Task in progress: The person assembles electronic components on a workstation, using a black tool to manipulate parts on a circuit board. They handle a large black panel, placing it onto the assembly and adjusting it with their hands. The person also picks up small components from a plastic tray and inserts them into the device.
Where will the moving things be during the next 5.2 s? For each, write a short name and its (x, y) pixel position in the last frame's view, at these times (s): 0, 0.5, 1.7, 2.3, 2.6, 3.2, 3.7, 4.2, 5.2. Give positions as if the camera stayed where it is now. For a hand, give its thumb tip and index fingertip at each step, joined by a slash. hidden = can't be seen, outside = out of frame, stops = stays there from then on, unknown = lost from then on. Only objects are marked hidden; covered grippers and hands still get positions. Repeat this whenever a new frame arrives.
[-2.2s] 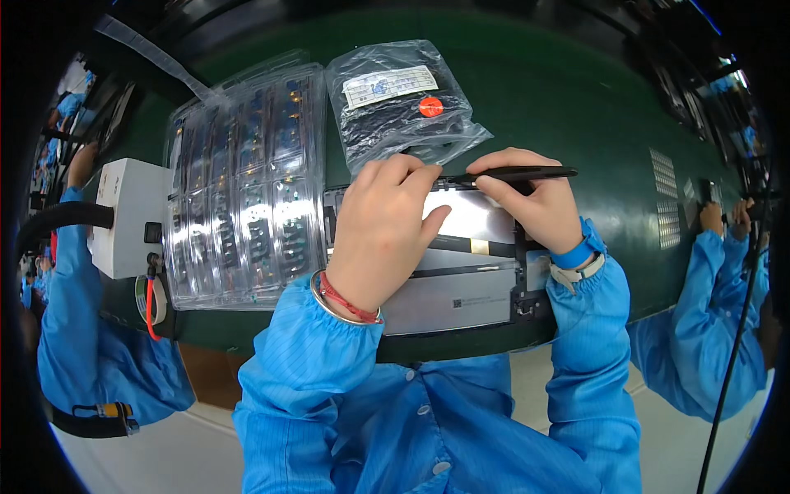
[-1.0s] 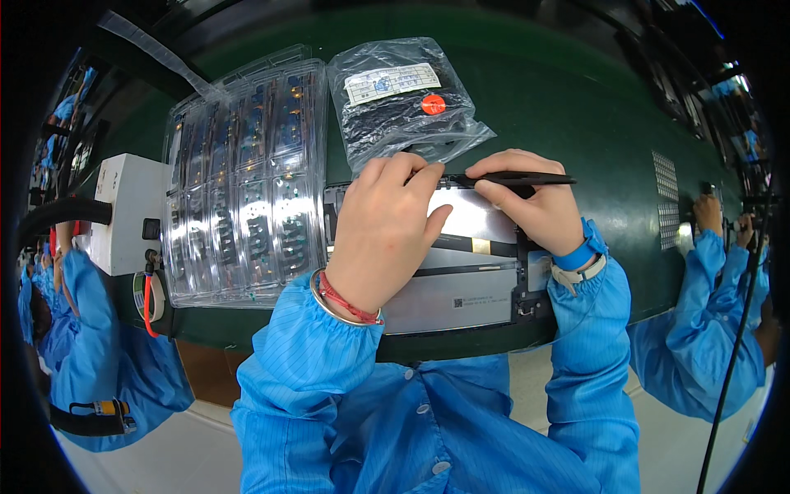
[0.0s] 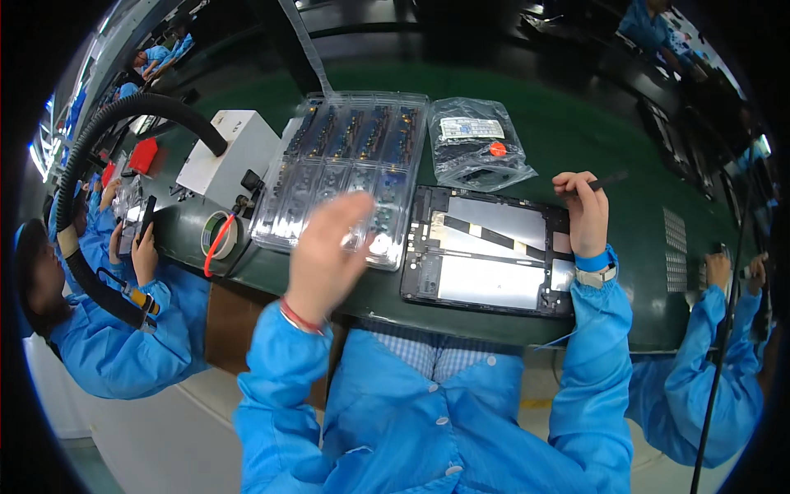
black tweezers: (600, 183) (601, 181) (578, 208) (554, 231) (537, 244) (539, 227) (543, 226) (558, 229) (569, 260)
thin black flex cable: hidden hidden (547, 183) (534, 196) (528, 198) (508, 197) (515, 197) (527, 195) (540, 207)
left hand: (369, 235)/(369, 201) (304, 105)/(308, 100) (537, 227)/(543, 207) (521, 208)/(527, 196) (513, 204)/(521, 196) (264, 318)/(264, 308) (290, 346)/(286, 346) (514, 161)/(516, 140) (530, 204)/(537, 195)
right hand: (578, 181)/(569, 187) (579, 179)/(574, 184) (547, 206)/(538, 207) (533, 230)/(531, 200) (528, 234)/(525, 204) (520, 232)/(512, 210) (520, 226)/(508, 213) (524, 230)/(513, 214) (542, 222)/(549, 210)

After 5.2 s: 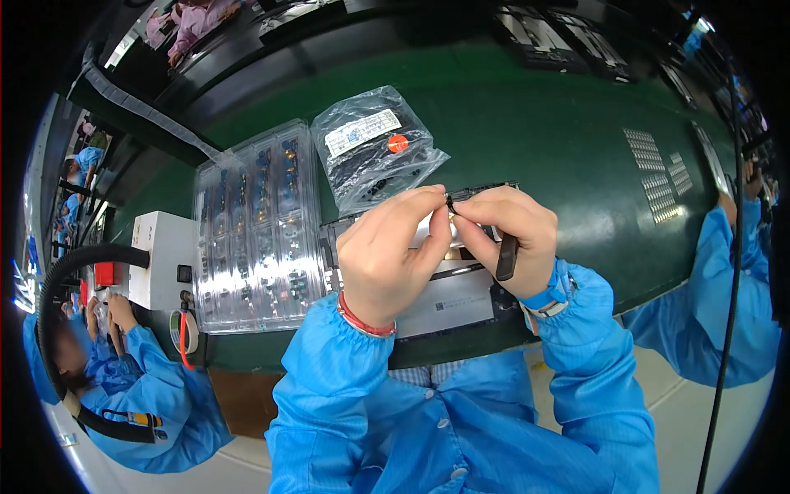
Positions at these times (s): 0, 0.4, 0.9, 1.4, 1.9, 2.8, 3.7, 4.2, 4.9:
black tweezers: (507, 256) (537, 225) (532, 206) (596, 158) (438, 236) (442, 246) (531, 175) (518, 178) (544, 139)
thin black flex cable: (449, 205) (481, 197) (477, 184) (544, 182) (416, 202) hidden hidden hidden hidden
small blue circuit board: hidden (461, 217) (461, 217) hidden hidden hidden (511, 188) (505, 192) (500, 186)
left hand: (437, 206)/(436, 195) (290, 247)/(291, 231) (257, 203)/(258, 197) (389, 184)/(389, 164) (413, 212)/(404, 180) (413, 212)/(416, 182) (402, 227)/(421, 212) (420, 241)/(429, 226) (431, 247)/(431, 234)
right hand: (460, 220)/(461, 205) (487, 204)/(482, 196) (483, 188)/(479, 183) (535, 130)/(536, 117) (444, 210)/(429, 200) (436, 220)/(434, 208) (516, 193)/(519, 181) (507, 197)/(513, 185) (519, 141)/(526, 133)

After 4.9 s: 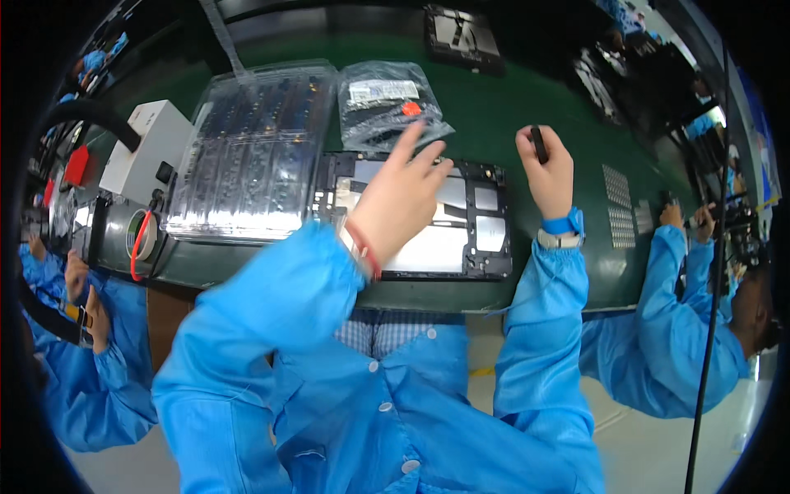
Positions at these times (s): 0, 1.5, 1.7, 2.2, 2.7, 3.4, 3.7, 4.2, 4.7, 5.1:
black tweezers: (539, 144) hidden hidden hidden (425, 185) (529, 262) (608, 252) (587, 96) (538, 57) (516, 59)
tablet display assembly: (432, 220) (557, 212) (481, 196) (500, 218) (401, 209) (415, 232) (492, 210) (496, 59) (450, 42) (435, 43)
black foam pad: hidden (331, 218) (331, 218) (331, 218) (331, 218) (401, 295) (479, 274) (490, 82) (451, 67) (433, 66)
small blue circuit board: (491, 172) hidden hidden hidden hidden (501, 186) (563, 170) hidden hidden hidden
left hand: (421, 200)/(423, 191) (494, 302)/(534, 238) (445, 296)/(504, 252) (495, 289)/(504, 231) (431, 275)/(442, 253) (351, 322)/(337, 282) (395, 332)/(387, 268) (463, 383)/(477, 380) (474, 398)/(478, 391) (473, 393)/(474, 387)
right hand: (519, 139)/(525, 136) (494, 211)/(514, 148) (492, 186)/(511, 122) (500, 143)/(482, 82) (445, 191)/(430, 156) (514, 258)/(518, 241) (590, 241)/(578, 224) (565, 85)/(565, 91) (520, 50)/(525, 63) (495, 65)/(500, 68)

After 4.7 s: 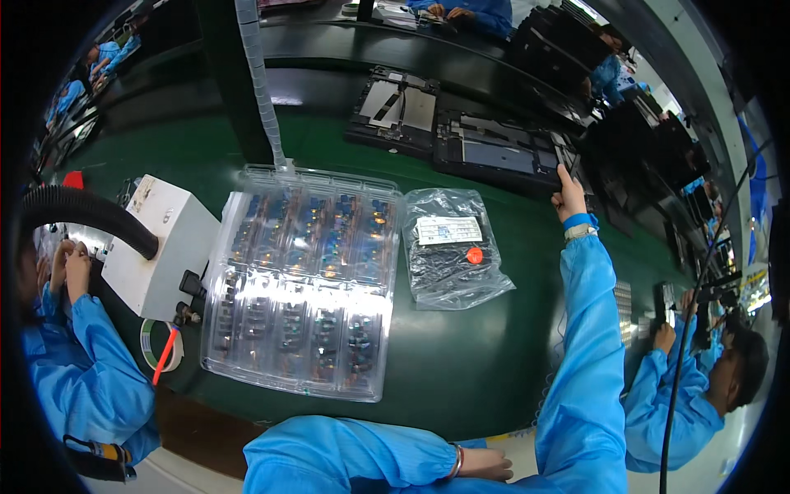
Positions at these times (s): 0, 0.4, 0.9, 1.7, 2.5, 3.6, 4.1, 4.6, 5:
black tweezers: (574, 170) (551, 169) (567, 262) (545, 282) (529, 158) (543, 257) (551, 261) stops
tablet display assembly: (496, 148) (479, 145) (417, 127) stops
tablet display assembly: (565, 151) (565, 151) (565, 151) (565, 151) (530, 146) stops
black foam pad: (494, 177) (474, 170) (411, 155) stops
left hand: (497, 483)/(499, 477) (495, 478)/(494, 472) (474, 467)/(477, 462) (498, 309)/(509, 286) (502, 317)/(514, 309) unknown
right hand: (560, 163)/(559, 173) (532, 174)/(534, 175) (550, 254)/(540, 271) (530, 275)/(523, 273) (527, 156)/(527, 163) (529, 254)/(532, 241) stops

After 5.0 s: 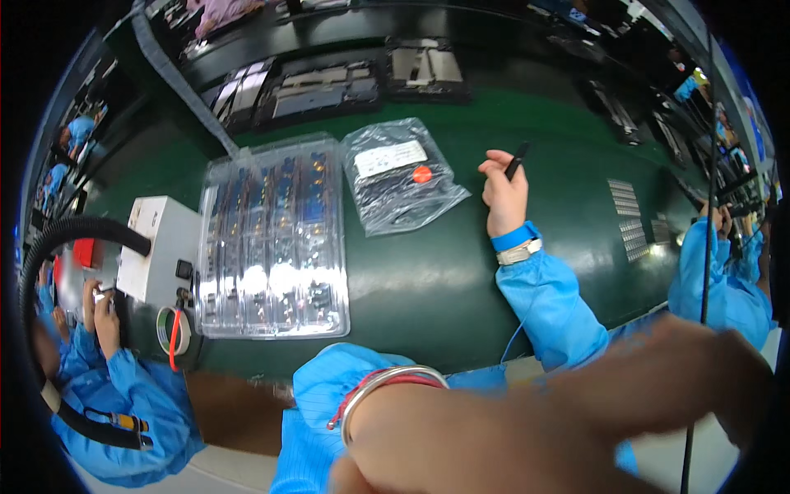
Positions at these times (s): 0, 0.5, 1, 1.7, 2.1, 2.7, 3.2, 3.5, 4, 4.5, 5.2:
black tweezers: (513, 164) (499, 160) (618, 139) (604, 187) (581, 242) (615, 279) (579, 243) (565, 327) (558, 321) (466, 302) (433, 199)
tablet display assembly: (614, 111) (614, 111) (600, 105) (580, 94) (563, 181) (522, 262) (493, 283) (463, 298) (444, 291) (434, 295) (434, 295)
left hand: outside/(676, 480) (482, 228)/(485, 235) (499, 265)/(507, 272) (510, 263)/(517, 267) (497, 260)/(519, 238) (511, 376)/(523, 372) (499, 390)/(535, 376) (407, 391)/(422, 378) (373, 370)/(364, 355) (381, 305)/(388, 289) (405, 258)/(395, 230)
right hand: (481, 164)/(480, 151) (488, 146)/(474, 161) (611, 137)/(609, 137) (572, 95)/(573, 100) (553, 230)/(561, 243) (586, 271)/(580, 247) (572, 242)/(575, 232) (554, 329)/(563, 292) (540, 335)/(544, 290) (507, 296)/(509, 280) (411, 211)/(411, 201)

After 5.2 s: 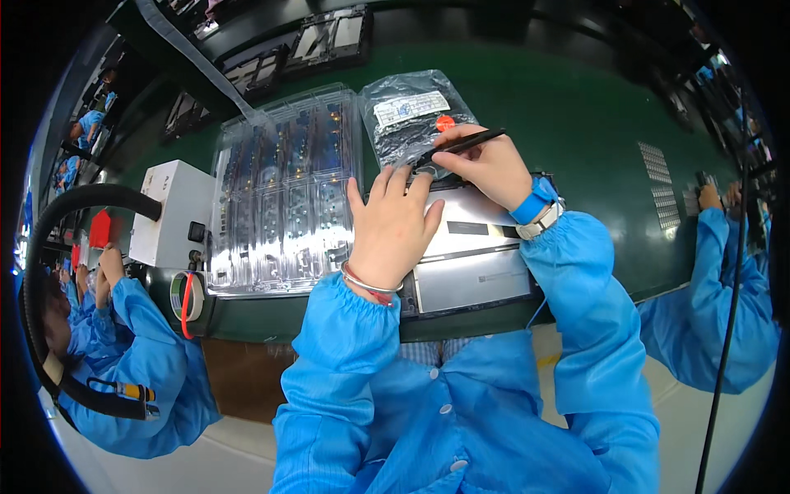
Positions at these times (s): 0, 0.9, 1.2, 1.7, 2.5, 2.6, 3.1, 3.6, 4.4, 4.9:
black tweezers: (462, 143) (454, 156) (459, 153) (563, 349) (227, 375) (223, 378) (375, 277) (564, 154) (561, 137) (550, 131)
left hand: (433, 204)/(422, 175) (437, 209)/(428, 174) (430, 203)/(424, 176) (315, 357)/(326, 341) (218, 409)/(217, 397) (216, 411)/(214, 398) (250, 388)/(244, 371) (413, 322)/(432, 300) (412, 317)/(430, 302) (457, 261)/(457, 229)
right hand: (439, 155)/(438, 145) (435, 171)/(429, 158) (438, 167)/(432, 155) (526, 362)/(522, 347) (214, 393)/(211, 393) (211, 394)/(208, 395) (394, 408)/(376, 401) (562, 150)/(551, 145) (555, 141)/(546, 130) (528, 140)/(521, 127)

